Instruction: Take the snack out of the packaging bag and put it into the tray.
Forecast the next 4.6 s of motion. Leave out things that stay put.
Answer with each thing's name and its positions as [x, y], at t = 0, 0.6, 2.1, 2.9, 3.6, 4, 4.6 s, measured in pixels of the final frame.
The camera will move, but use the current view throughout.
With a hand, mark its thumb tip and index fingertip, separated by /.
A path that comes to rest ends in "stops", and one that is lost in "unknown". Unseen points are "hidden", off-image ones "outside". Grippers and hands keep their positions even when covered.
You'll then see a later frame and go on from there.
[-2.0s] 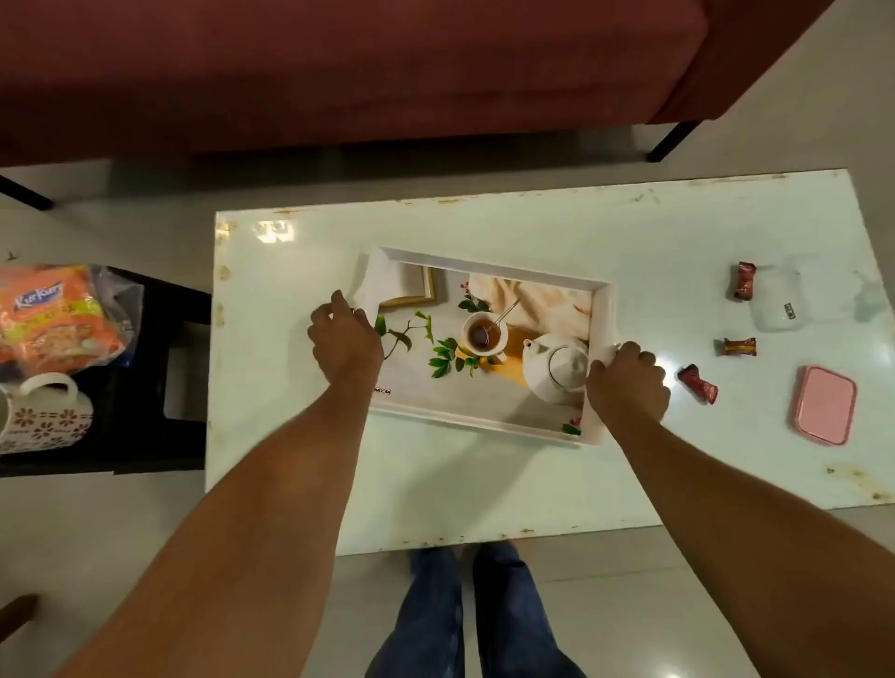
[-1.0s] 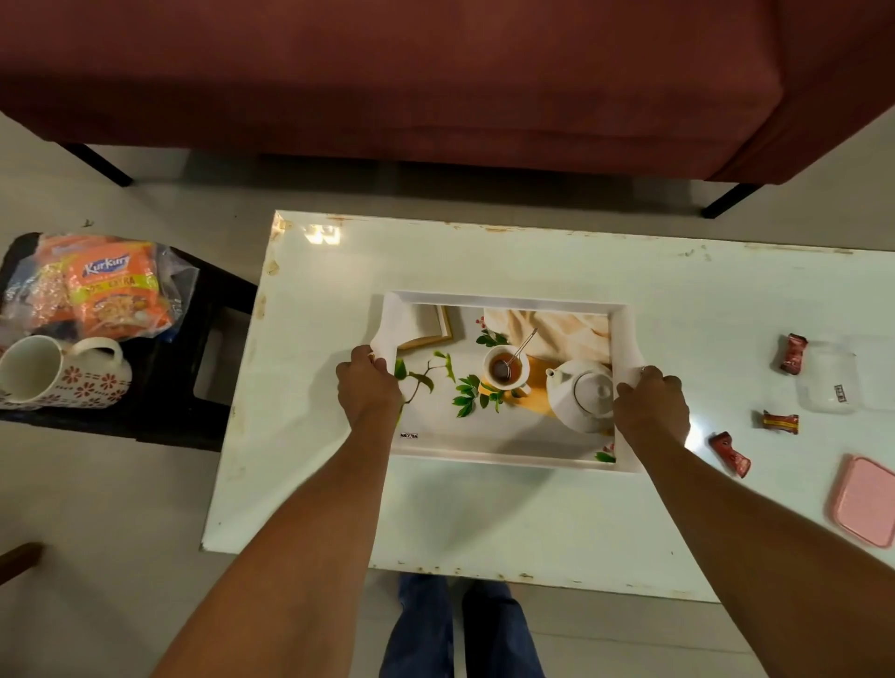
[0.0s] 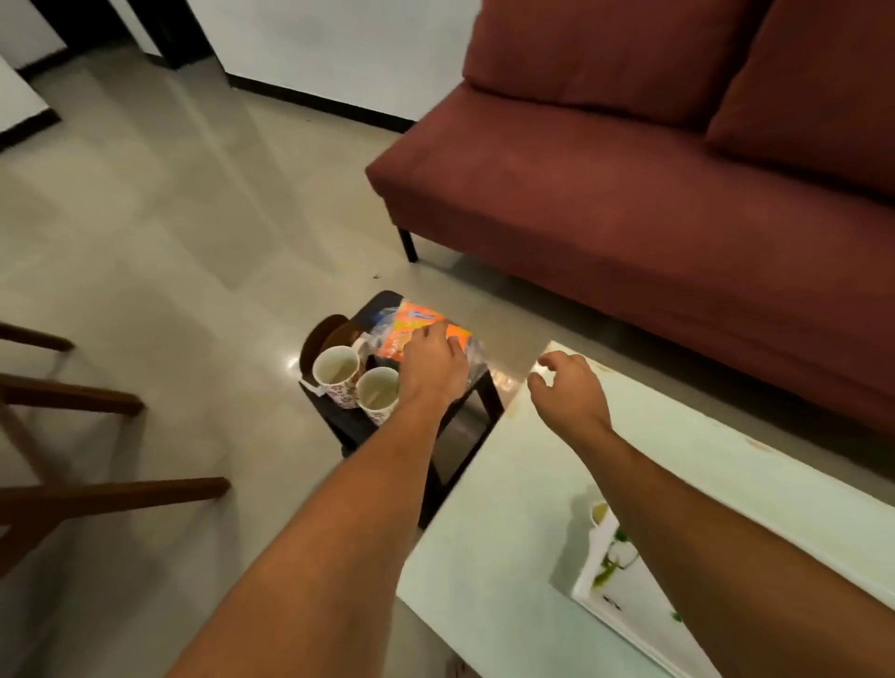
clear zip bag with blue seal: [427, 340] [430, 344] outside outside [857, 461] [779, 479] [799, 520]
left hand: [451, 335]/[443, 322] [438, 362]/[431, 338] outside outside outside/[859, 395] [837, 402]/[831, 424] [775, 424]/[768, 465]
right hand: [534, 373]/[540, 360] [438, 356]/[477, 359] outside outside outside [821, 442]/[838, 457] [732, 469]/[734, 457]

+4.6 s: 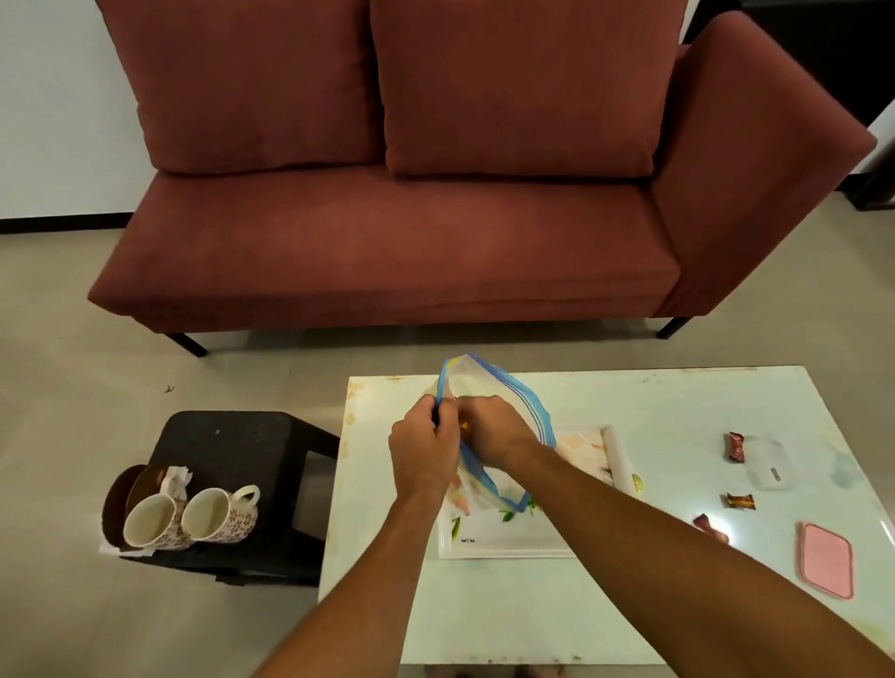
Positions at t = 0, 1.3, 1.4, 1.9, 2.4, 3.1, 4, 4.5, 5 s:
clear zip bag with blue seal: [489, 436] [439, 436] [440, 436] [459, 443] [496, 441] [440, 436] [438, 457] [468, 438] [483, 444]
orange Kurkure snack packet: hidden [573, 401] [565, 438] [538, 478] stops
orange Kurkure snack packet: hidden [439, 444] [437, 444] [442, 443] [474, 444] [447, 403] [529, 504] [527, 533] [527, 533]
left hand: [444, 397]/[450, 422] [395, 412]/[402, 435] [394, 413]/[402, 434] [414, 411]/[419, 436] [440, 407]/[445, 432] [396, 408]/[403, 432] [391, 429]/[396, 456] [419, 400]/[423, 426] [427, 397]/[436, 415]
right hand: [452, 427]/[454, 416] [593, 389]/[606, 388] [582, 425]/[595, 420] [545, 399]/[542, 389] [476, 420]/[476, 409] [467, 371]/[466, 365] [563, 470]/[569, 459] [448, 419]/[440, 423] [437, 425]/[444, 424]

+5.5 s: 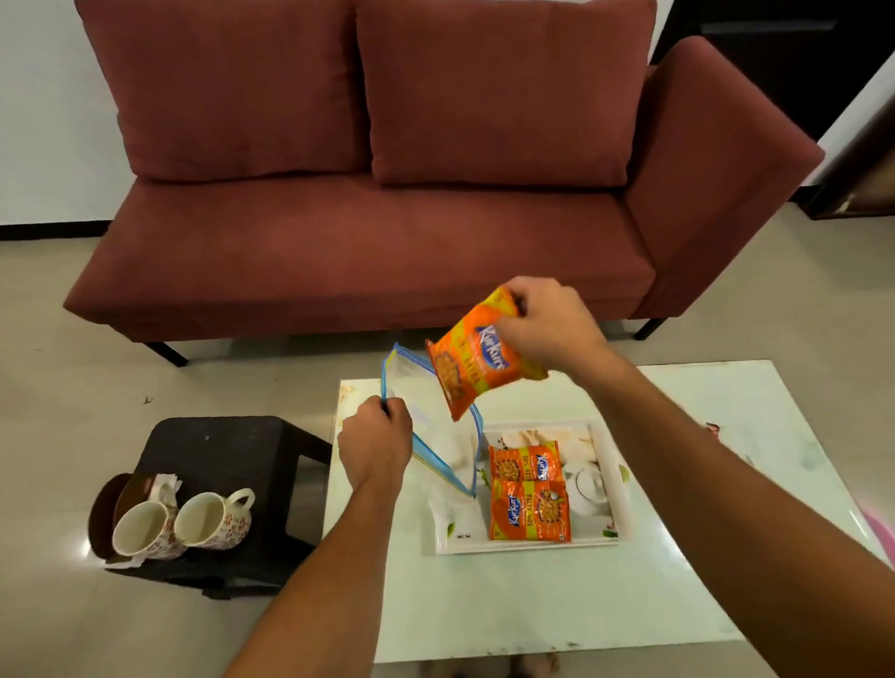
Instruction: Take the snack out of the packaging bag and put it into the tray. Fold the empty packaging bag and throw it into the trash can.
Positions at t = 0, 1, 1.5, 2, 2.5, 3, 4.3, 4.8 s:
clear zip bag with blue seal: [434, 426] [444, 442] [450, 339] [524, 86] outside outside outside outside
orange Kurkure snack packet: [484, 352] [509, 465] [509, 465] hidden hidden hidden hidden hidden
left hand: [383, 397]/[389, 424] [396, 405]/[397, 433] [426, 212]/[423, 244] outside/[412, 54] outside outside outside outside
right hand: [502, 323]/[502, 316] [523, 414]/[520, 394] [520, 304]/[501, 274] [651, 6]/[648, 14] outside outside outside outside

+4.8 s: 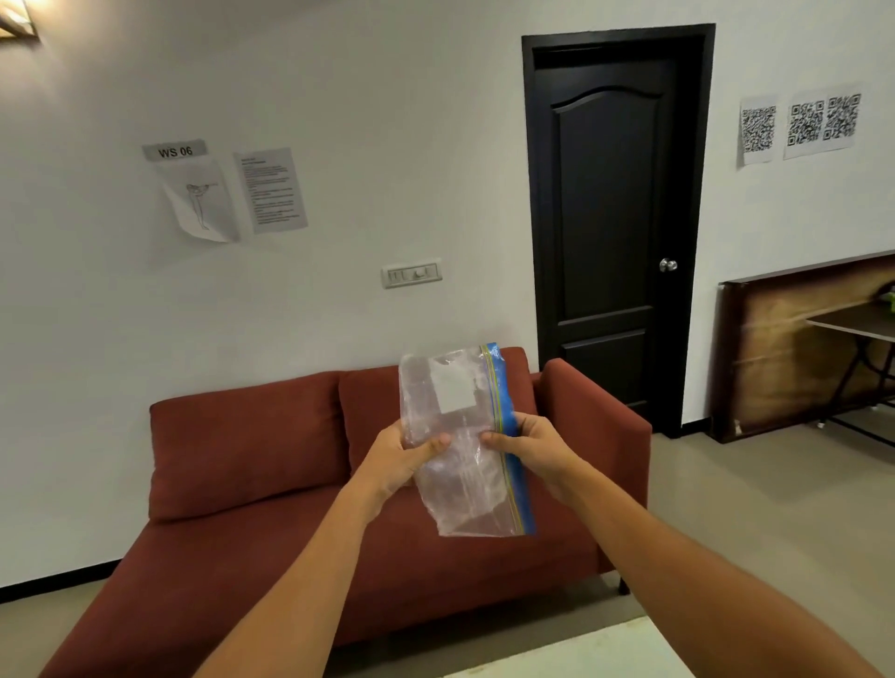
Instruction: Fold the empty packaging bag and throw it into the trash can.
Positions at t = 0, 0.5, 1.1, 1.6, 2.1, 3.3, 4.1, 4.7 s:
clear zip bag with blue seal: [464, 442] [444, 396] [468, 455] [473, 470] [478, 437] [474, 442] [469, 447] [511, 444]
left hand: [454, 438]/[440, 422] [455, 414]/[455, 406] [438, 441]/[441, 439] [404, 467]/[449, 458] [404, 413]/[395, 400] [455, 449]/[457, 423] [434, 449]/[454, 446] [491, 448]/[491, 428]
right hand: [481, 439]/[479, 433] [452, 448]/[445, 428] [493, 438]/[482, 432] [512, 444]/[499, 447] [492, 441]/[497, 419] [492, 430]/[482, 426] [488, 436]/[487, 441] [525, 456]/[526, 445]

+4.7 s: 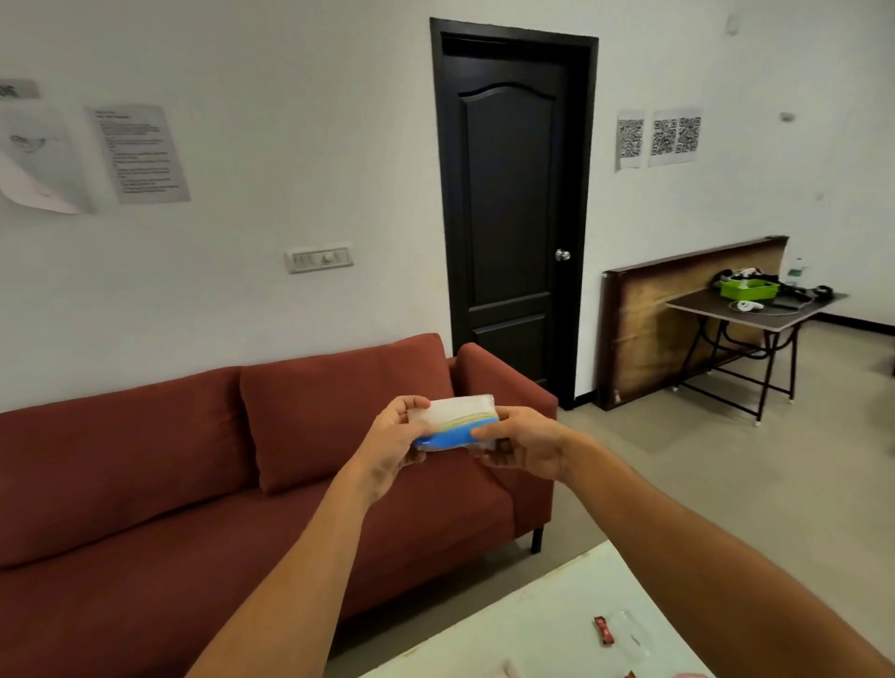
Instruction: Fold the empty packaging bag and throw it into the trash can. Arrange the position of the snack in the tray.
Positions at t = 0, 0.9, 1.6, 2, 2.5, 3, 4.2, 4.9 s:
clear zip bag with blue seal: [456, 424] [710, 488] [792, 637] [774, 631] hidden hidden hidden hidden
orange Kurkure snack packet: hidden hidden hidden outside outside outside outside [527, 670]
left hand: [435, 430]/[433, 410] [687, 503]/[668, 499] [765, 630]/[764, 630] [741, 613]/[734, 609] [541, 559]/[535, 550] [414, 602]/[409, 591] outside [516, 677]/[516, 677]
right hand: [469, 434]/[467, 423] [729, 502]/[725, 500] [791, 661]/outside [808, 671]/outside [562, 546]/[557, 555] [458, 574]/[451, 580] outside [540, 669]/[541, 667]

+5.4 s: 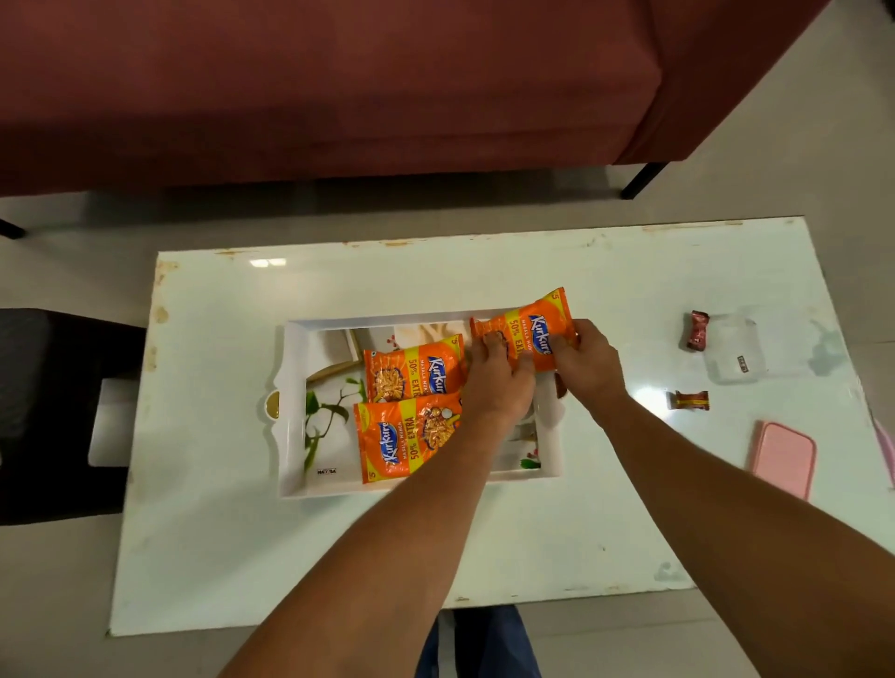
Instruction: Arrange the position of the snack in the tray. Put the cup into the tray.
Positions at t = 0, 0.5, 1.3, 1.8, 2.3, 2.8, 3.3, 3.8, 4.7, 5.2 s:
orange Kurkure snack packet: [414, 372] [414, 372] [414, 372] [414, 372] [471, 385] [531, 410] [528, 432] stops
orange Kurkure snack packet: [408, 436] [408, 436] [459, 435] [361, 454] [344, 460] [344, 460] [344, 460] [357, 459] [507, 382] [501, 387]
left hand: [525, 347]/[490, 329] [444, 353]/[431, 336] [377, 392]/[371, 393] [372, 427]/[372, 404] [417, 383]/[413, 363] [504, 408]/[495, 386] [398, 383]/[404, 366] [323, 433]/[324, 417] [492, 395]/[469, 369] [430, 362]/[399, 323]
right hand: [556, 333]/[560, 330] [529, 374]/[527, 370] [473, 429]/[477, 417] [443, 380]/[467, 373] [490, 384]/[500, 373] [552, 412]/[559, 423] [505, 408]/[519, 382] [381, 463]/[390, 471] [529, 378]/[537, 379] [536, 340]/[555, 334]

